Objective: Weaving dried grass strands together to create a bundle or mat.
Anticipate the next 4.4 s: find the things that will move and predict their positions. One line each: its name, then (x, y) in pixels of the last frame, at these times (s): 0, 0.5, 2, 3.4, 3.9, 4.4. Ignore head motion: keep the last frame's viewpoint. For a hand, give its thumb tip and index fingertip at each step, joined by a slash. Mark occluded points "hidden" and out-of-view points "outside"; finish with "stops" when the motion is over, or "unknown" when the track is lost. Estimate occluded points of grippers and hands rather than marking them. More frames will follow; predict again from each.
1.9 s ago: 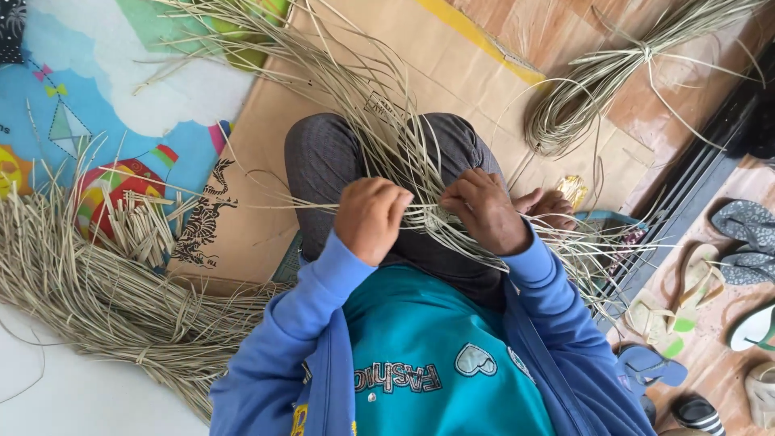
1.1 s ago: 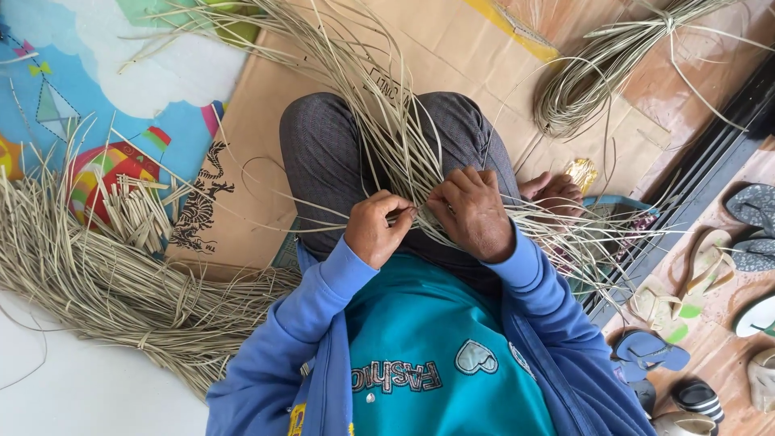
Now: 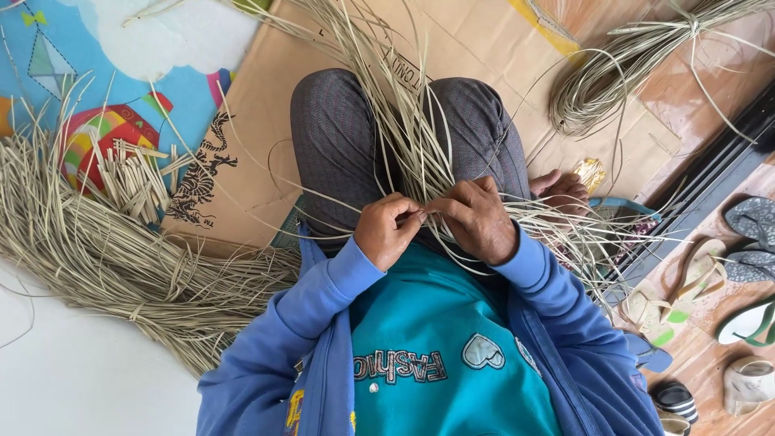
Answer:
right hand: (438, 207)/(426, 208) (691, 240)/(690, 250) (431, 207)/(432, 205) (440, 222)/(434, 221) (430, 202)/(441, 201) (436, 225)/(435, 224)

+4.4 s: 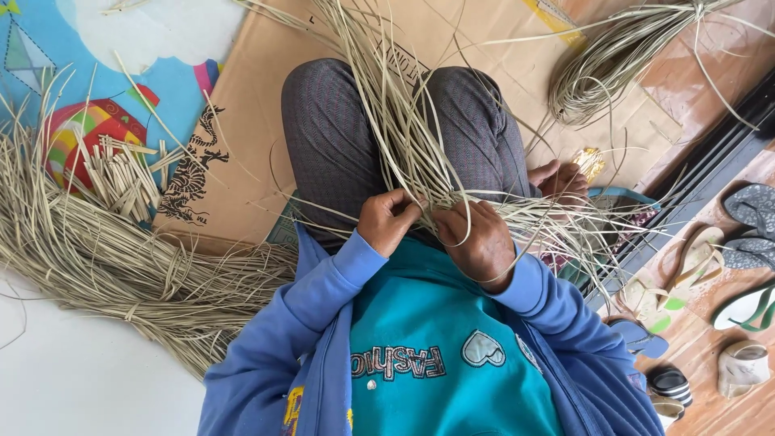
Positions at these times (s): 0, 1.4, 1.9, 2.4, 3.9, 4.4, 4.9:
partly woven grass piece with long loose ends: (431, 212) (442, 200) (445, 197) (451, 206) (441, 210) (443, 206) (433, 203)
left hand: (425, 203)/(423, 214) (440, 198)/(435, 198) (437, 194)/(436, 203) (444, 204)/(438, 206) (416, 201)/(425, 213) (422, 200)/(423, 207) (411, 212)/(412, 233)
right hand: (438, 219)/(437, 218) (429, 259)/(434, 239) (569, 291)/(558, 268) (482, 225)/(479, 222) (472, 203)/(473, 198) (456, 268)/(473, 166) (458, 220)/(460, 191)

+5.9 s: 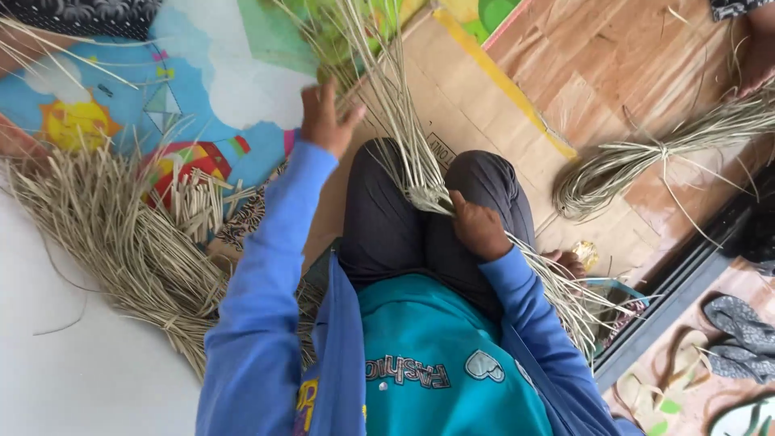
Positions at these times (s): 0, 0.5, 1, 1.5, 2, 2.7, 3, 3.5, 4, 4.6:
partly woven grass piece with long loose ends: (427, 197) (428, 199) (432, 206) (422, 209) (422, 214) (422, 213) (430, 220) (427, 225) (423, 230) (432, 225)
left hand: (364, 105)/(330, 73) (402, 180)/(410, 177) (415, 194)/(416, 194) (400, 204)/(402, 204) (411, 210)/(405, 217) (410, 211)/(410, 212) (408, 213)/(413, 219) (409, 228)/(401, 226) (387, 227)/(388, 219) (354, 199)/(339, 184)
right hand: (456, 214)/(455, 195) (444, 220)/(450, 221) (441, 218)/(455, 231) (450, 222)/(445, 208) (447, 216)/(440, 209) (578, 342)/(595, 311) (551, 299)/(565, 261) (557, 243)/(566, 233) (557, 264)/(561, 261) (561, 249)/(557, 249)

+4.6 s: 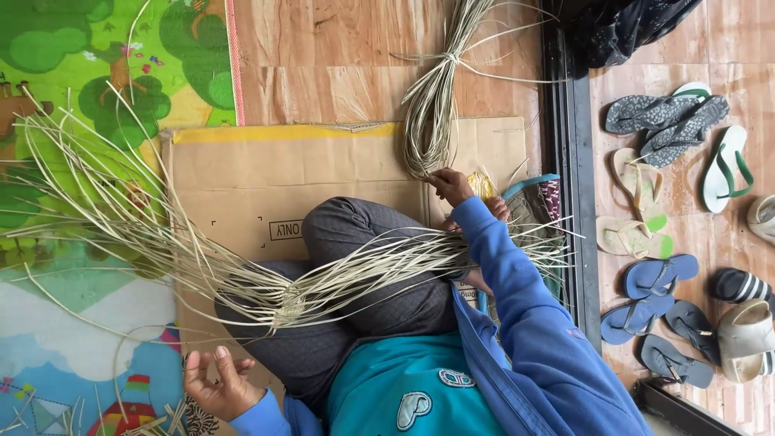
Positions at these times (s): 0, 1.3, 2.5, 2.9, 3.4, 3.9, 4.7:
single dried grass strand: (431, 178) (268, 292) (249, 357) (265, 360) (228, 362) (217, 328) (278, 336)
left hand: (217, 352)/(195, 354) (217, 387)/(222, 380) (230, 394)/(220, 386) (221, 381)/(219, 381) outside outside (290, 333)/(291, 323)
right hand: (427, 178)/(426, 180) (317, 231)/(311, 230) (280, 344)/(266, 344) (300, 339)/(294, 339) (378, 236)/(372, 240) (397, 145)/(403, 148) (293, 336)/(273, 330)

